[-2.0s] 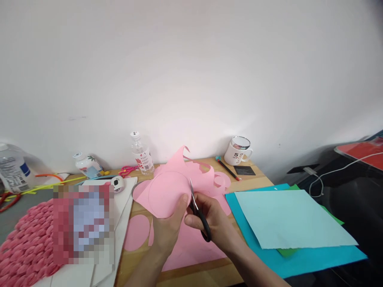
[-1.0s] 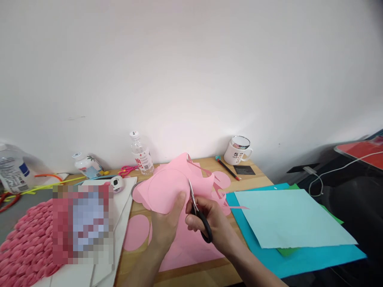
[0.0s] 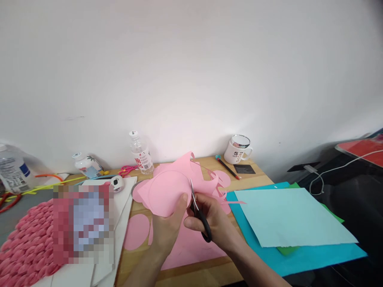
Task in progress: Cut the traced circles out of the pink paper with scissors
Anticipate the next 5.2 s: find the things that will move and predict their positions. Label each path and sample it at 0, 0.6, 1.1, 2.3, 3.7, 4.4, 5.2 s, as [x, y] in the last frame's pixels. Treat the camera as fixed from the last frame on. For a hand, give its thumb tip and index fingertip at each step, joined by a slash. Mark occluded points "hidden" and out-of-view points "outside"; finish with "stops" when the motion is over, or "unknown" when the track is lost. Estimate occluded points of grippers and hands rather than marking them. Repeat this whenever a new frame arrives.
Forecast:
left hand: [185, 195]/[178, 189] [183, 195]/[179, 191] [182, 195]/[175, 189] [183, 196]/[180, 192] [188, 198]/[184, 195] [187, 197]/[183, 190] [185, 195]/[182, 200]
right hand: [181, 228]/[192, 215] [181, 224]/[192, 216] [180, 221]/[193, 220] [180, 221]/[191, 216] [183, 227]/[189, 214] [184, 221]/[193, 216] [180, 219]/[190, 219]

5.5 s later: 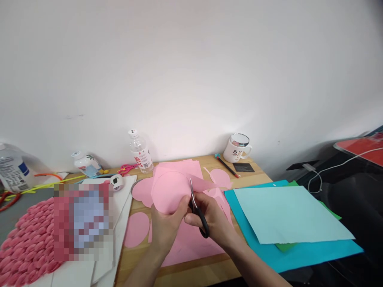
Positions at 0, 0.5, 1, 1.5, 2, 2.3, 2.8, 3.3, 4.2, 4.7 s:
pink paper with traced circle: [171, 192] [172, 191] [172, 189] [171, 190] [174, 189] [174, 189] [175, 189] [174, 189] [164, 188] [174, 191]
left hand: [188, 196]/[185, 202] [187, 196]/[185, 197] [186, 196]/[184, 201] [188, 198]/[186, 202] [187, 199]/[186, 198] [188, 198]/[187, 197] [187, 199]/[186, 194] [187, 199]/[186, 196] [176, 190]/[171, 193] [186, 196]/[184, 196]
right hand: [182, 222]/[188, 211] [182, 219]/[192, 213] [183, 216]/[191, 215] [181, 221]/[191, 215] [186, 217]/[192, 210] [186, 218]/[191, 210] [187, 217]/[194, 211] [188, 215]/[194, 212] [182, 229]/[187, 215] [189, 222]/[195, 214]

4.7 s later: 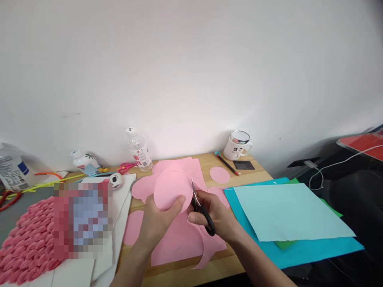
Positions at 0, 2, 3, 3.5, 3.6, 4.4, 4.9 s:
right hand: [186, 222]/[194, 213] [179, 215]/[186, 217] [180, 217]/[192, 213] [181, 215]/[191, 216] [181, 214]/[191, 216] [180, 220]/[188, 210] [180, 217]/[190, 214]

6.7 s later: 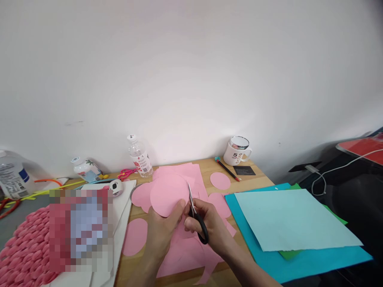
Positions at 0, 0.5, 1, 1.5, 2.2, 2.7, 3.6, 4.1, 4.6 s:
left hand: [183, 202]/[179, 208] [184, 202]/[182, 198] [182, 202]/[179, 215] [186, 202]/[180, 198] [185, 201]/[184, 206] [185, 200]/[184, 202] [183, 201]/[181, 202] [182, 201]/[181, 201] [183, 204]/[180, 198]
right hand: [179, 223]/[189, 221] [180, 222]/[191, 218] [180, 222]/[192, 220] [181, 228]/[190, 219] [180, 229]/[191, 218] [183, 231]/[192, 216] [181, 225]/[192, 217] [180, 222]/[193, 220] [182, 230]/[190, 216]

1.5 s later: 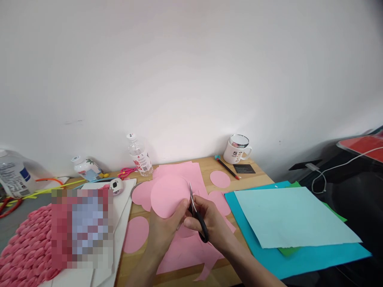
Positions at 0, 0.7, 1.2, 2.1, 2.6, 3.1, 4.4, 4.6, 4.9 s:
left hand: [185, 201]/[180, 197] [184, 200]/[184, 204] [184, 198]/[184, 200] [183, 199]/[180, 200] [182, 199]/[181, 199] [183, 202]/[179, 196] [183, 203]/[180, 196] [183, 204]/[183, 205] [183, 203]/[180, 212]

